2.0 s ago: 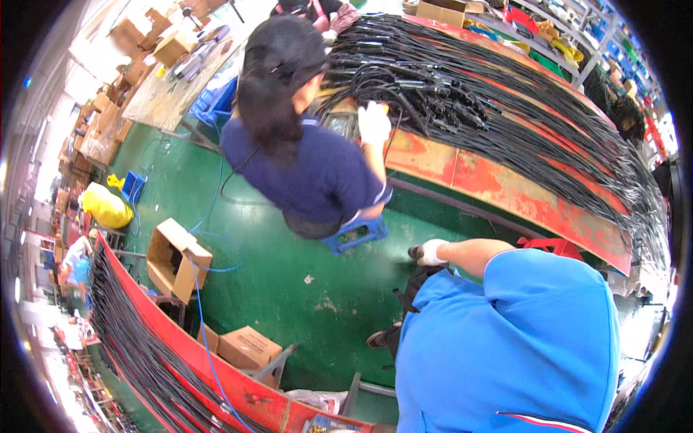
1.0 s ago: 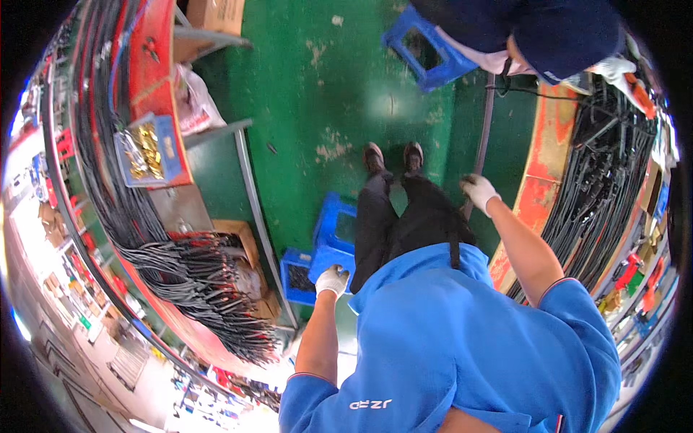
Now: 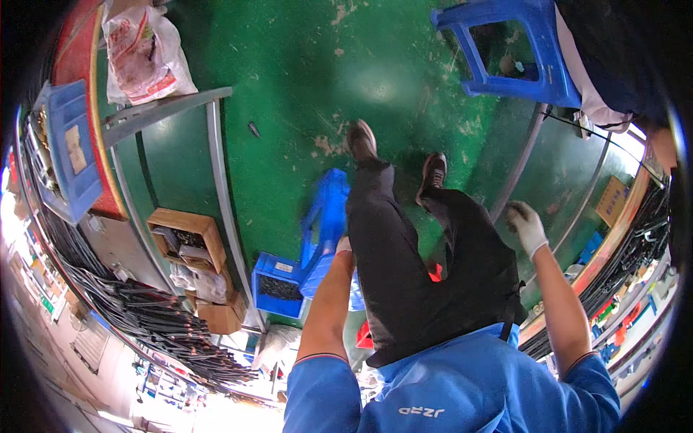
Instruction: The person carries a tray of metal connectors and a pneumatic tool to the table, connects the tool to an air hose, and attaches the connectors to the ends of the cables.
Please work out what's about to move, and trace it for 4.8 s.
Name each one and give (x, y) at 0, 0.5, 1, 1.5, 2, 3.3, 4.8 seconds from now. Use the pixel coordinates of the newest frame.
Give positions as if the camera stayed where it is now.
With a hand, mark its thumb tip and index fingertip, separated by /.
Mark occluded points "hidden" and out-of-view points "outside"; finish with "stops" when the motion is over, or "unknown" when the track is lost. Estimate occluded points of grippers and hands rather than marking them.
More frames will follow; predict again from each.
blue plastic stool: (328, 238) (364, 190) (364, 190) (364, 190) hidden (375, 133) (324, 206)
black plastic connector sleeve: (253, 129) (261, 126) (287, 89) (394, 286) (390, 364) (263, 245) (396, 339)
tall red plastic stool: (374, 325) (374, 325) (374, 325) (374, 325) (374, 325) hidden (401, 317)
left hand: (355, 247)/(349, 245) (264, 136)/(250, 131) (280, 77)/(289, 75) (373, 229)/(400, 225) (411, 360)/(405, 376) (267, 244)/(265, 241) (396, 331)/(400, 327)
right hand: (512, 213)/(509, 206) (475, 219)/(476, 215) (497, 188)/(499, 181) (390, 301)/(421, 272) (399, 335)/(406, 322) (365, 150)/(371, 145) (260, 146)/(261, 136)

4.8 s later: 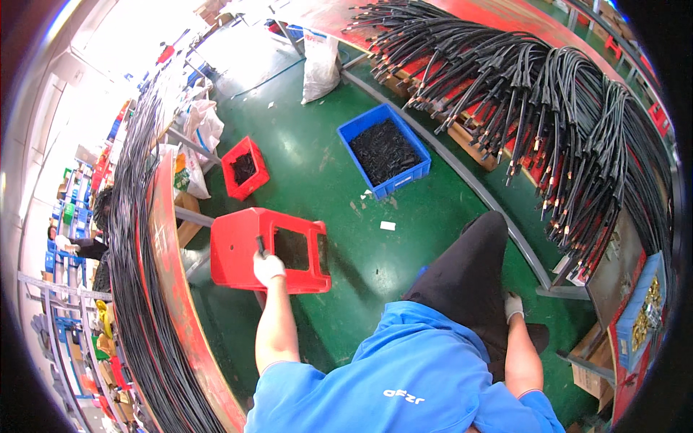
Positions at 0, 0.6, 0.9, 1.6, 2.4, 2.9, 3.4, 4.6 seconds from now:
blue plastic stool: (422, 273) hidden hidden hidden (461, 293) hidden hidden hidden
black plastic connector sleeve: (261, 246) (409, 225) (501, 283) (638, 354) (645, 346) stops
tall red plastic stool: (271, 252) (324, 238) stops
bunch of black cables with copper ends: (601, 141) (601, 141) (601, 141) (601, 141) (601, 141) (601, 141) (601, 141) (602, 165)
left hand: (269, 249)/(266, 250) (403, 236)/(402, 240) (486, 284)/(491, 273) (502, 287)/(510, 276) (521, 321)/(534, 317) (588, 334)/(602, 330) (595, 242)/(605, 240) (594, 227)/(599, 220)
right hand: (507, 291)/(507, 291) (521, 276)/(521, 273) (521, 291)/(519, 280) (641, 345)/(642, 349) (473, 297)/(471, 297) (504, 281)/(505, 277) (558, 315)/(561, 312) (618, 260)/(620, 252)

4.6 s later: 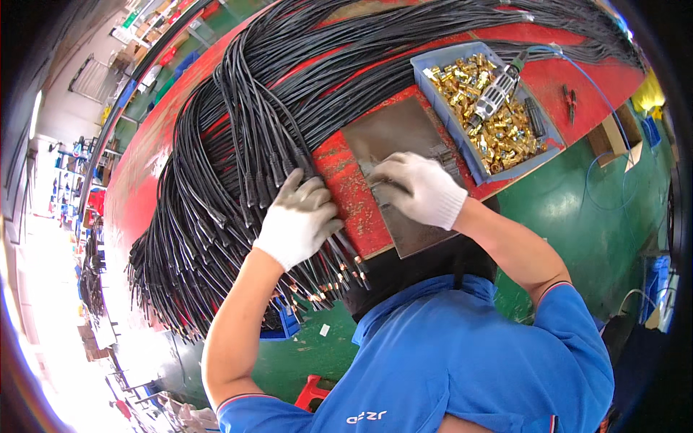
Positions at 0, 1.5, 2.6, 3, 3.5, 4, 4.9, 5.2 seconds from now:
bunch of black cables with copper ends: (284, 162) (286, 179) (282, 178) (277, 177) (273, 172) (282, 169) (295, 180) (287, 181)
left hand: (337, 227)/(332, 213) (350, 229)/(364, 211) (333, 240)/(333, 233) (339, 306)/(338, 290) (328, 332)/(341, 326) (323, 285)/(338, 280) (337, 287)/(352, 299) (349, 339)/(361, 344)
right hand: (388, 190)/(380, 179) (308, 173)/(306, 169) (378, 248)/(394, 236) (352, 273)/(357, 272) (340, 331)/(318, 330) (327, 262)/(313, 263) (336, 270)/(323, 262) (330, 267)/(320, 260)

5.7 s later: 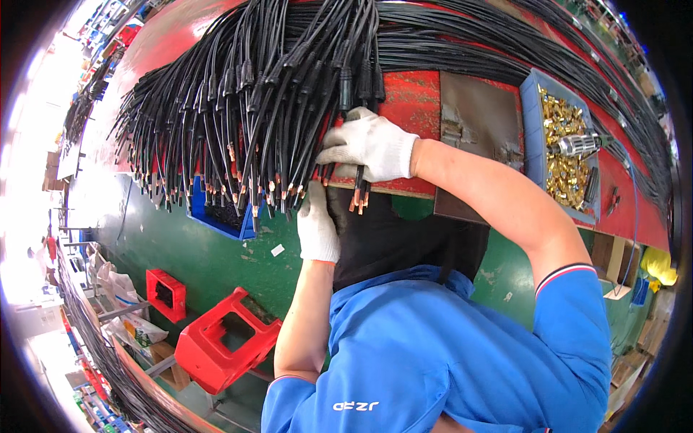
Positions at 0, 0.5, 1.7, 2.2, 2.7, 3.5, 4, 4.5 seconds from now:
left hand: (314, 182)/(333, 194) (312, 245)/(328, 262) (293, 209)/(305, 197) (304, 192)/(324, 200) (321, 196)/(335, 213) (303, 253)/(316, 259) (281, 219)/(301, 213) (296, 200)/(312, 208)
right hand: (347, 170)/(327, 161) (349, 179)/(338, 166) (327, 178)/(315, 166) (328, 180)/(322, 169) (333, 185)/(329, 170) (324, 184)/(327, 171) (316, 163)/(303, 160) (316, 178)/(311, 169)

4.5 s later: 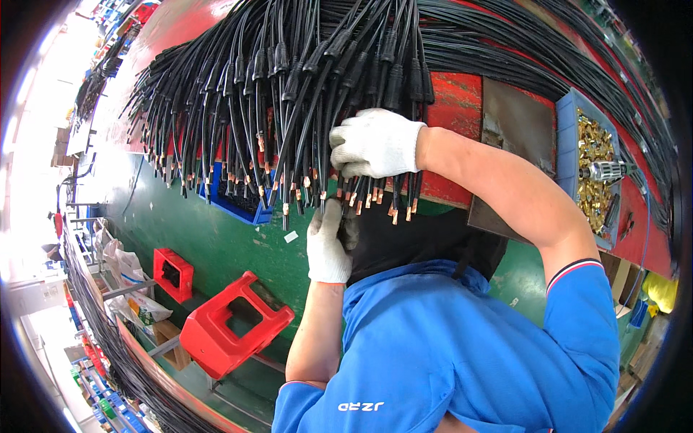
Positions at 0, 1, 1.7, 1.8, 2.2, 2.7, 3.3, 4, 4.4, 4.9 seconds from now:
bunch of black cables with copper ends: (384, 81) (365, 68) (387, 80) (389, 81) (394, 82) (393, 81) (394, 81) (392, 81) (396, 82) (389, 82)
left hand: (327, 196)/(343, 205) (317, 199)/(325, 206) (326, 199)/(335, 219) (324, 202)/(334, 225) (333, 239)/(343, 260) (321, 206)/(340, 216) (348, 221)/(358, 241) (326, 196)/(339, 213) (333, 201)/(344, 223) (243, 227)/(255, 224)
right hand: (351, 175)/(346, 164) (325, 178)/(319, 160) (340, 179)/(317, 166) (338, 178)/(316, 167) (339, 173)/(322, 163) (356, 172)/(346, 163) (348, 173)/(345, 159) (347, 179)/(347, 169) stops

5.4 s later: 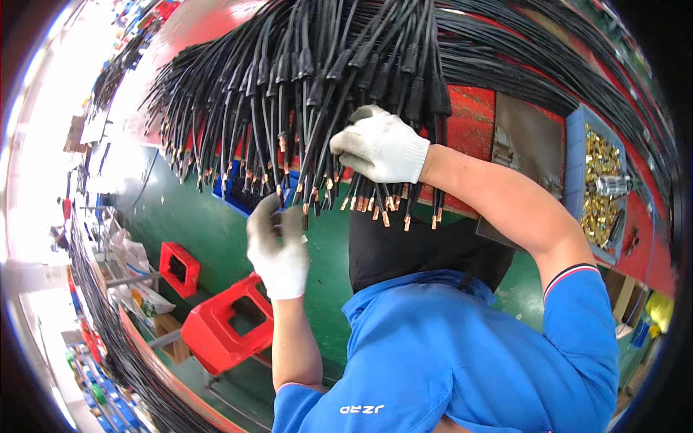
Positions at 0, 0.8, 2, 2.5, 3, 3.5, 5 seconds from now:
bunch of black cables with copper ends: (401, 87) (403, 94) (406, 93) (404, 97) (399, 95) (401, 91) (409, 102)
left hand: (289, 210)/(273, 199) (360, 207)/(374, 223) (328, 212)/(332, 211) (351, 184)/(339, 196) (347, 194)/(336, 207) (302, 224)/(318, 228) (342, 211)/(340, 221)
right hand: (349, 163)/(338, 150) (357, 168)/(338, 162) (361, 164)/(349, 159) (359, 164)/(328, 158) (358, 168)/(329, 167) (349, 172)/(335, 167) (357, 184)/(333, 176)

